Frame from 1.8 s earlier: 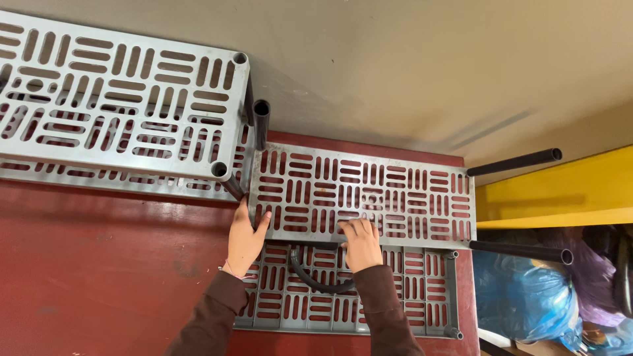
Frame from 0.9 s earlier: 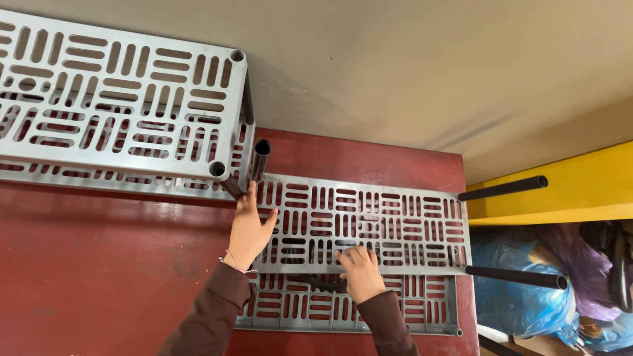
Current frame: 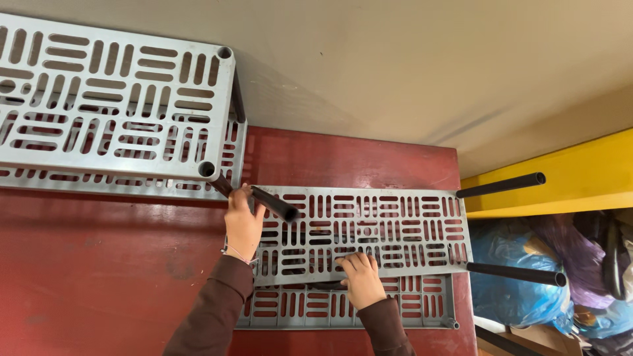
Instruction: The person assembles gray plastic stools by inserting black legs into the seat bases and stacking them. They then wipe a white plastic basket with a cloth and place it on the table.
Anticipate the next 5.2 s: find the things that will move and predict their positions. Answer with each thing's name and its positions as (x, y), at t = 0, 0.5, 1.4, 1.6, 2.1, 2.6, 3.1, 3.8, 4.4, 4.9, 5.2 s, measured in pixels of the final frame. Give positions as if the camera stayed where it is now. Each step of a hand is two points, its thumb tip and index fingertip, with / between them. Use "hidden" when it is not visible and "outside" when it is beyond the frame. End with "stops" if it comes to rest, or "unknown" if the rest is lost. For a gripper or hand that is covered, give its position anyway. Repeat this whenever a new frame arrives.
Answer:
gray slotted plastic panel: (358, 232) (355, 219) (354, 205) (355, 203) (357, 199) (354, 194) (360, 197) (354, 198) stops
black tube leg: (274, 204) (329, 253) (316, 296) (313, 304) (318, 337) stops
black tube leg: (516, 274) (511, 270) (506, 254) (506, 256) (507, 260) (507, 232) (507, 238) (494, 238) (490, 235) (494, 235) (484, 237)
black tube leg: (500, 186) (500, 186) (493, 171) (499, 173) (505, 185) (499, 154) (509, 158) (525, 169) stops
left hand: (262, 200)/(249, 188) (295, 255)/(294, 238) (277, 291)/(286, 276) (281, 284)/(285, 267) (293, 278)/(282, 243) (304, 305)/(304, 275) (296, 303)/(306, 271) (331, 260)/(325, 231) stops
right hand: (346, 282)/(338, 260) (344, 265)/(336, 249) (337, 250)/(330, 230) (339, 247)/(330, 227) (342, 247)/(333, 223) (344, 241)/(331, 220) (338, 239)/(333, 219) (465, 238)/(497, 248) (451, 230)/(460, 228) (454, 232)/(459, 230) (451, 236)/(457, 231)

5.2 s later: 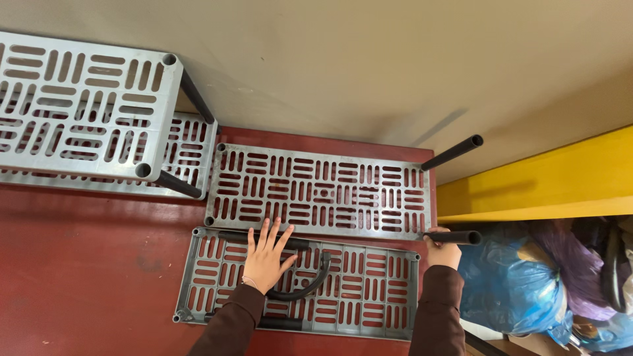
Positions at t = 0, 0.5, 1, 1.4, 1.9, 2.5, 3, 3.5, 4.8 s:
gray slotted plastic panel: (321, 193) (321, 193) (321, 193) (315, 203) (313, 211) (316, 213) (316, 213) (317, 213) (316, 208)
black tube leg: (452, 237) (339, 252) (312, 267) (317, 269) stops
black tube leg: (452, 153) (452, 153) (452, 153) (452, 153) (452, 153) (446, 178) (443, 183) (389, 208) (295, 282)
curved black handle: (296, 295) (296, 295) (296, 295) (296, 295) (296, 295) (296, 295) (296, 295) (296, 295) (282, 331)
left hand: (296, 256)/(292, 225) (260, 239)/(269, 222) (305, 256)/(301, 230) (310, 261)/(298, 231) (308, 263)/(304, 237) (310, 264)/(308, 237) (310, 263)/(307, 235) (309, 267)/(307, 240) (265, 346)/(267, 328)
right hand: (425, 237)/(431, 232) (372, 258)/(368, 245) (335, 262)/(334, 247) (359, 247)/(358, 232) (424, 195)/(468, 187) (451, 185)/(480, 165) (455, 179)/(475, 183) (419, 212)/(429, 205) (303, 291)/(300, 265)

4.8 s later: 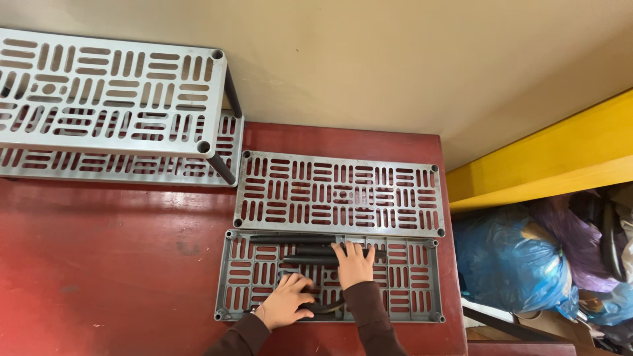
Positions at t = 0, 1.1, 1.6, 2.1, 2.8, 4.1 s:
gray slotted plastic panel: (340, 194) (340, 194) (340, 194) (340, 194) (340, 194) (355, 202)
black tube leg: (309, 260) (293, 259) (296, 256) (327, 246) stops
black tube leg: (338, 252) (294, 249) (298, 247) (308, 241) stops
curved black handle: (320, 310) (299, 301) stops
left hand: (311, 318)/(310, 303) (275, 267)/(255, 236) (272, 260)/(255, 237) (253, 253)/(225, 233) (282, 240)/(252, 221) (246, 214)/(229, 194)
right hand: (340, 267)/(335, 243) (321, 260)/(334, 237) (330, 258)/(341, 237) (365, 266)/(393, 242) (377, 252)/(387, 239) (477, 228)/(504, 218)

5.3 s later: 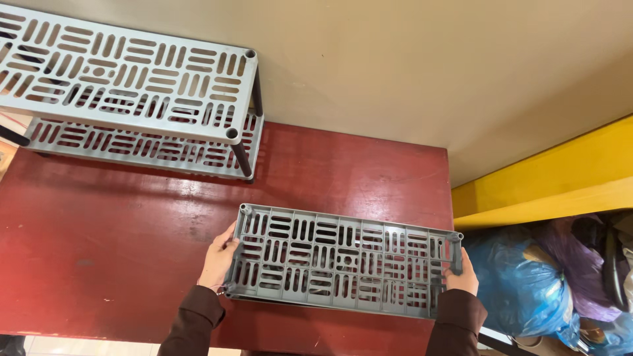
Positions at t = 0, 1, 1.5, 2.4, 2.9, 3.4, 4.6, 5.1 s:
gray slotted plastic panel: (344, 260) (341, 268) (339, 265) (334, 265) (336, 265) (336, 264) (331, 257) (333, 234)
gray slotted plastic panel: (336, 273) (336, 273) (336, 273) (336, 273) (336, 273) (336, 273) (331, 259) (329, 237)
left hand: (238, 240)/(238, 222) (233, 255)/(233, 233) (308, 263)/(300, 234) (313, 260)/(303, 233) (315, 260)/(303, 233) (314, 260)/(303, 233) (223, 242)/(220, 245) (229, 248)/(227, 246)
right hand: (448, 271)/(461, 246) (438, 275)/(454, 255) (438, 292)/(445, 280) (431, 285)/(458, 261) (433, 264)/(449, 242) (437, 264)/(451, 243) (423, 290)/(459, 281) (356, 264)/(380, 255)

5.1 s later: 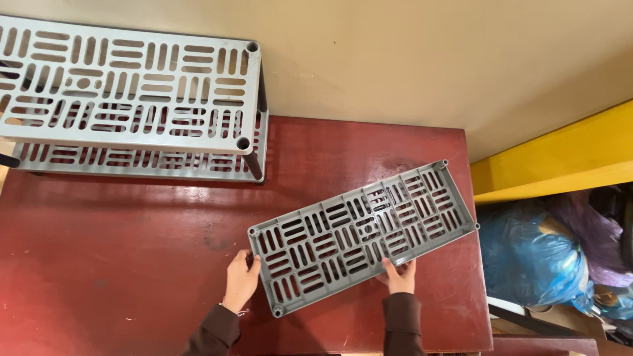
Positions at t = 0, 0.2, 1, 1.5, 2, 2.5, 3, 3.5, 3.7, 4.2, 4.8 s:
gray slotted plastic panel: (362, 233) (365, 232) (367, 231) (372, 232) (407, 233) (428, 225) (440, 226) (445, 213) stops
gray slotted plastic panel: (360, 237) (362, 236) (364, 234) (372, 235) (412, 237) (437, 228) (451, 228) hidden hidden hidden hidden
assembled two-tier gray rack: (103, 93) (103, 93) (103, 93) (103, 93) (103, 93) (103, 93) (103, 93) (103, 93) (103, 93) (127, 95) (217, 130)
left hand: (257, 256)/(254, 253) (261, 257)/(257, 254) (267, 262)/(260, 259) (286, 256)/(278, 231) (356, 287)/(358, 260) (402, 292)/(399, 271) (405, 264)/(398, 237) (239, 183)/(208, 166) (127, 162)/(132, 149) (79, 138)/(73, 135) (176, 178)/(169, 170)
right hand: (386, 261)/(408, 249) (369, 262)/(394, 247) (371, 265)/(398, 248) (388, 263)/(412, 243) (435, 255)/(448, 235) (461, 244)/(476, 222) (464, 230)/(484, 213) (365, 196)/(373, 176) (308, 180)/(317, 160) (264, 148)/(265, 139) (353, 171)/(347, 164)

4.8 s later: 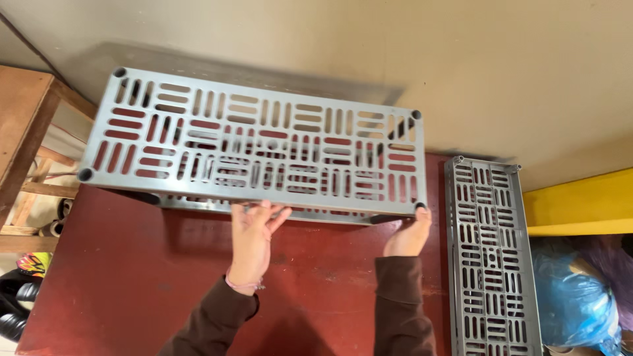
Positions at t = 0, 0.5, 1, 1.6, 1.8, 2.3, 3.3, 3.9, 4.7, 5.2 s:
assembled two-tier gray rack: (267, 146) (328, 163) (328, 183) (338, 203) (336, 206) (345, 221) (340, 214) (364, 219) (362, 220) (368, 221)
left hand: (266, 205)/(258, 196) (177, 200)/(152, 185) (159, 222)/(154, 208) (169, 237)/(165, 225) (171, 232)/(163, 226) (181, 249)/(170, 238) (172, 255)/(177, 241) (190, 272)/(208, 242) (196, 269)/(219, 248) (206, 265)/(213, 243)
right hand: (422, 211)/(414, 203) (478, 235)/(474, 218) (462, 251)/(476, 238) (483, 279)/(475, 262) (487, 281)/(480, 265) (498, 303)/(488, 281) (505, 307)/(528, 298) (256, 262)/(233, 231) (266, 265)/(237, 232) (270, 268)/(243, 235)

